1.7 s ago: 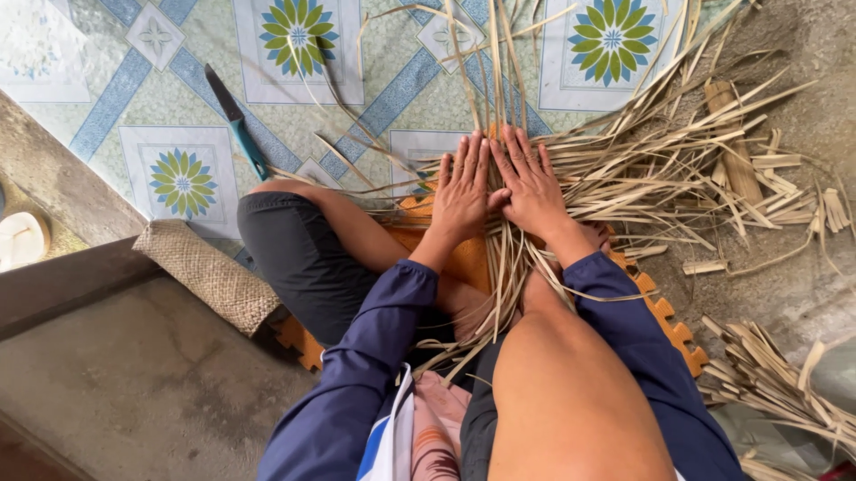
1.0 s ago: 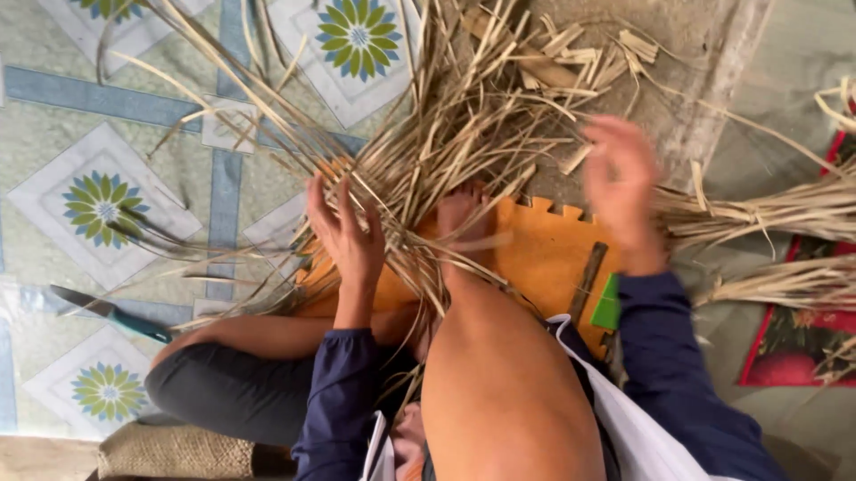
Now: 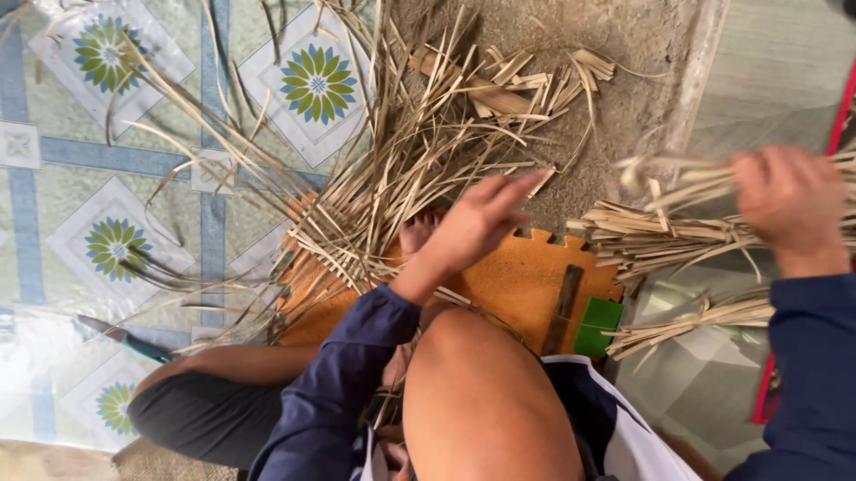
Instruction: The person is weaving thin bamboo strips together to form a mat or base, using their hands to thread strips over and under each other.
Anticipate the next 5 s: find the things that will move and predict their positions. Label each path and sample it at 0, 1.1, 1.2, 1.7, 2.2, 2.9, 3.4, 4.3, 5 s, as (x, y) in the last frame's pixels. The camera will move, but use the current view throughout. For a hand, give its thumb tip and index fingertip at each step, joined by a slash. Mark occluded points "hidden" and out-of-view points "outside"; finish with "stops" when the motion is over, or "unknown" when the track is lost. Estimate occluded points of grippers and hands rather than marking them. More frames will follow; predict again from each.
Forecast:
long bamboo strip: hidden hidden hidden (283, 211) (293, 180) (316, 225) (336, 227) (337, 246) (327, 249)
left hand: (525, 218)/(540, 178) outside outside/(4, 290) (273, 250)/(292, 258) (210, 317)/(219, 319) (175, 406)/(174, 412) (170, 375)/(164, 367) (181, 438)/(197, 448) (126, 478)/outside
right hand: (756, 156)/(758, 168) (691, 126)/(691, 108) (591, 146)/(581, 122) (302, 223)/(300, 196) (403, 8)/outside (475, 38)/(464, 41) (532, 47)/(538, 43) (507, 10)/(507, 10) outside

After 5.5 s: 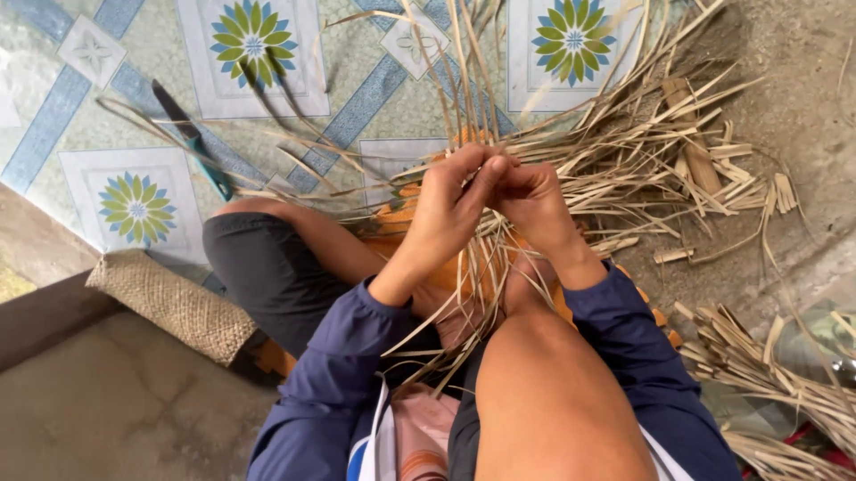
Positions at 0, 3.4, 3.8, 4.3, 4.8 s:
knife with teal handle: (193, 140) (193, 140) (193, 140) (179, 161) (389, 160)
long bamboo strip: (506, 150) (545, 172) (464, 147) (478, 134) (515, 126)
left hand: (504, 158)/(518, 170) (347, 188)/(351, 170) (317, 124)/(284, 107) (207, 170)/(167, 181) (396, 185)/(396, 175)
right hand: (474, 200)/(478, 192) (732, 129)/(745, 78) (464, 152)/(442, 167) (486, 135)/(466, 140) (513, 122)/(513, 123)

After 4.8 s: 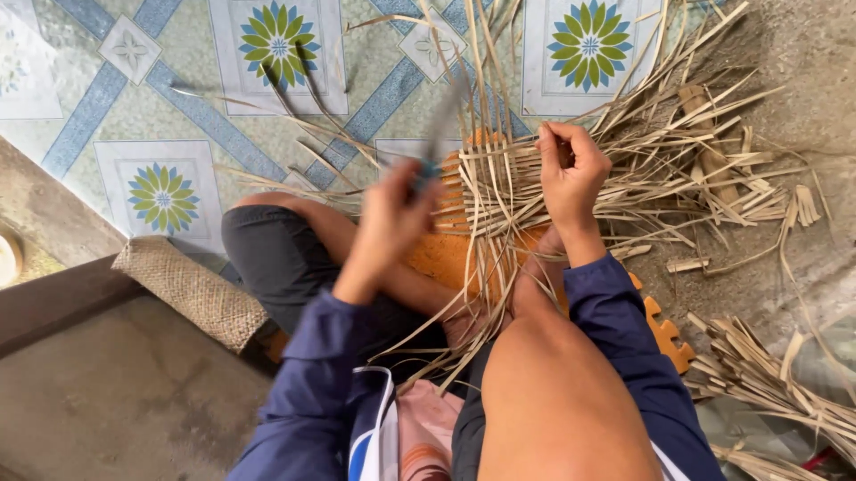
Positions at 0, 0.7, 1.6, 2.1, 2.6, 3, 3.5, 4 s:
knife with teal handle: (433, 150) (492, 170) (212, 164) stops
long bamboo strip: (546, 131) (516, 165) (500, 230) (482, 169) (574, 189) (619, 192) (644, 162) (640, 168)
left hand: (423, 180)/(422, 170) (476, 198)/(487, 203) (492, 194)/(502, 206) (401, 56)/(407, 40) (502, 151)/(503, 145) (511, 242)/(518, 243) (479, 281)/(486, 281) (444, 266)/(450, 262)
right hand: (544, 127)/(544, 127) (526, 176)/(517, 167) (508, 252)/(500, 240) (565, 273)/(554, 263) (609, 192)/(604, 190) (709, 91)/(712, 80) (830, 60)/(834, 45) outside

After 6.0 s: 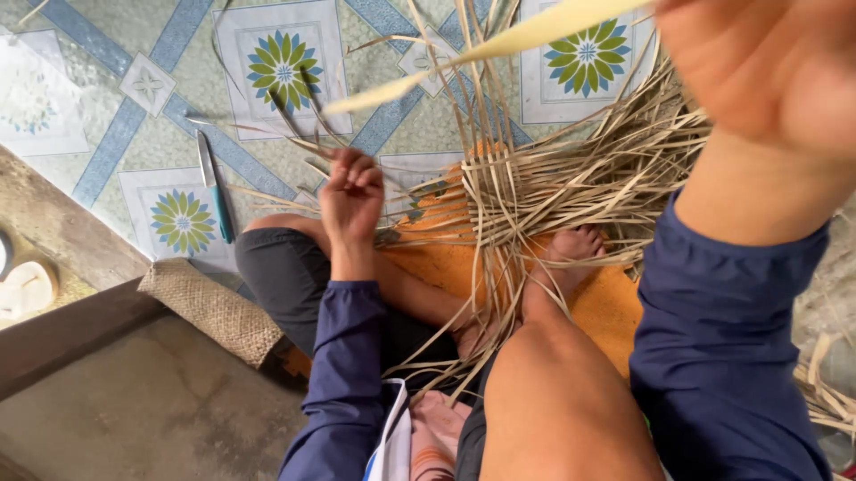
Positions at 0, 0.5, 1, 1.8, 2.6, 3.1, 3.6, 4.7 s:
long bamboo strip: (508, 43) (660, 54) (633, 110) (496, 140) (494, 143) (490, 149) (487, 152) (484, 154)
left hand: (347, 158)/(330, 154) (445, 151)/(436, 141) (466, 131)/(445, 131) (478, 141)/(477, 145) (481, 154)/(483, 151) (479, 152)/(478, 152) (479, 152)/(476, 152) (467, 309)/(487, 301)

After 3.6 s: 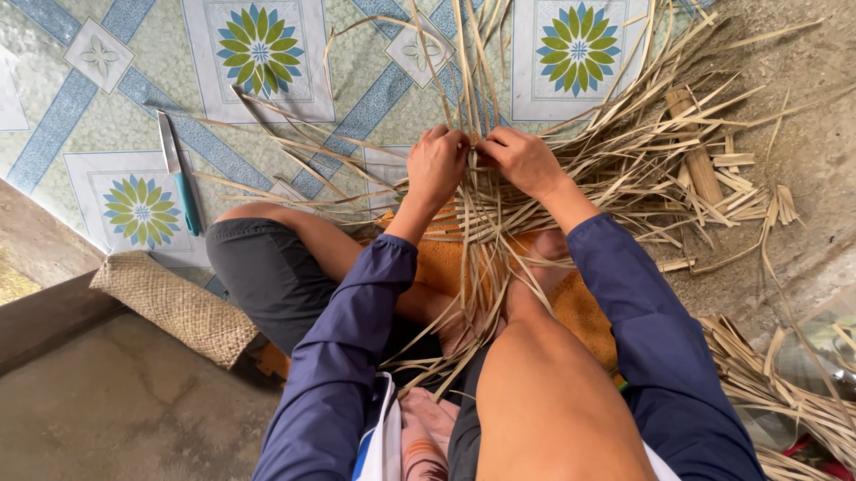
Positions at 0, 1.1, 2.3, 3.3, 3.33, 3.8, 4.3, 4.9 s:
left hand: (466, 147)/(462, 147) (460, 306)/(480, 298) (460, 136)/(461, 123) (468, 146)/(467, 148) (468, 146)/(468, 150) (469, 164)/(478, 156) (468, 148)/(474, 139) (473, 147)/(475, 150)
right hand: (478, 151)/(483, 146) (477, 170)/(479, 151) (479, 156)/(477, 152) (480, 143)/(483, 140) (479, 142)/(484, 140) (481, 139)/(483, 137) (468, 103)/(478, 100) (470, 124)/(476, 127)

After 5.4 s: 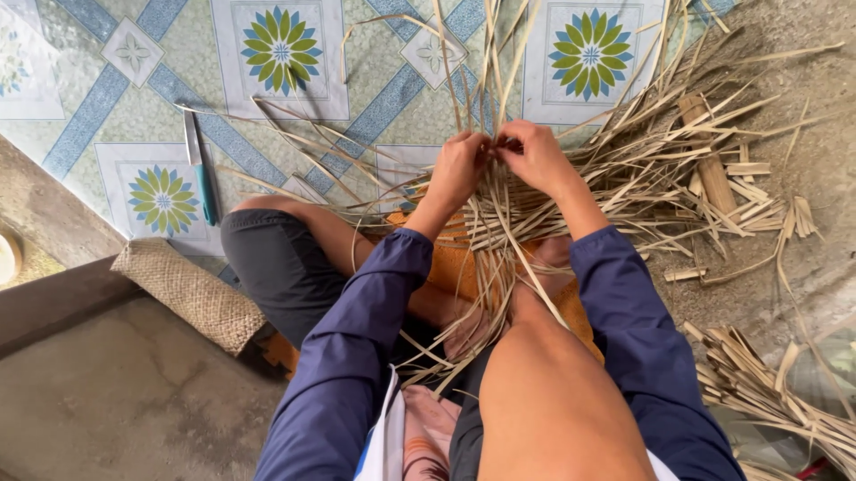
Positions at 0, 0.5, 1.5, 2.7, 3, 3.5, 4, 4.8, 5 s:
partly woven bamboo mat: (495, 203) (493, 209) (498, 209) (501, 205) (501, 207) (510, 209) (522, 211) (494, 205) (494, 206)
left hand: (490, 152)/(488, 151) (487, 155)/(492, 152) (490, 168)/(487, 165) (503, 152)/(491, 155) (505, 149)/(499, 150) (500, 162)/(498, 159) (517, 185)/(520, 177) (510, 143)/(508, 132) (511, 146)/(509, 136)
right hand: (497, 148)/(494, 145) (500, 187)/(499, 152) (499, 156)/(497, 150) (506, 150)/(506, 139) (513, 169)/(513, 144) (512, 150)/(513, 147) (491, 113)/(512, 102) (519, 203)/(524, 185) (518, 202)/(524, 185)

